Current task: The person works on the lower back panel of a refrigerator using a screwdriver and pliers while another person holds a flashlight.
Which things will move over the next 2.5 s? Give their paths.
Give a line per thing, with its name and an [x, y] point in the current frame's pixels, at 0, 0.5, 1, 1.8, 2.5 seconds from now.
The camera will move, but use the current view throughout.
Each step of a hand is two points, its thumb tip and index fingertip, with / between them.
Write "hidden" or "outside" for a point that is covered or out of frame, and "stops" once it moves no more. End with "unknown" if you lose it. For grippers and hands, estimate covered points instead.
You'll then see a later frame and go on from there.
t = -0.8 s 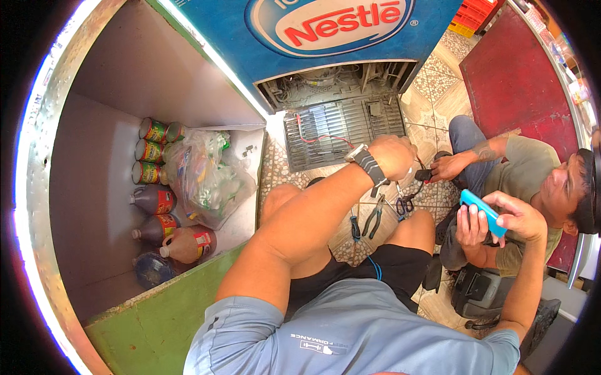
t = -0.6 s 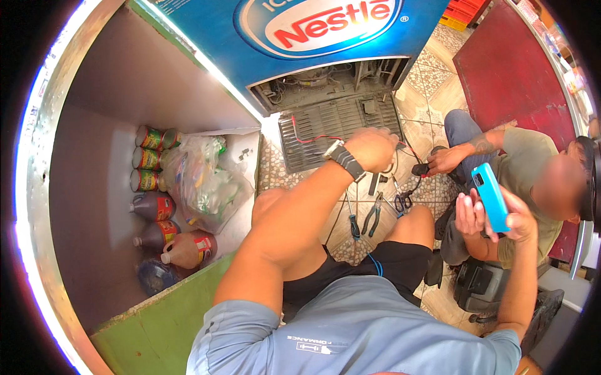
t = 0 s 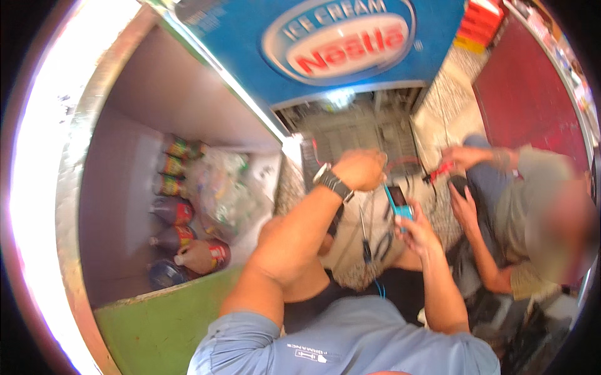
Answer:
blue mobile phone: [399, 203] [391, 188] [415, 165] [459, 171] [462, 152]
left hand: [386, 175]/[381, 160] outside outside outside outside
right hand: [401, 219]/[408, 200] [383, 205]/[401, 185] [403, 180]/[429, 154] [447, 177]/[469, 161] [446, 170]/[472, 144]

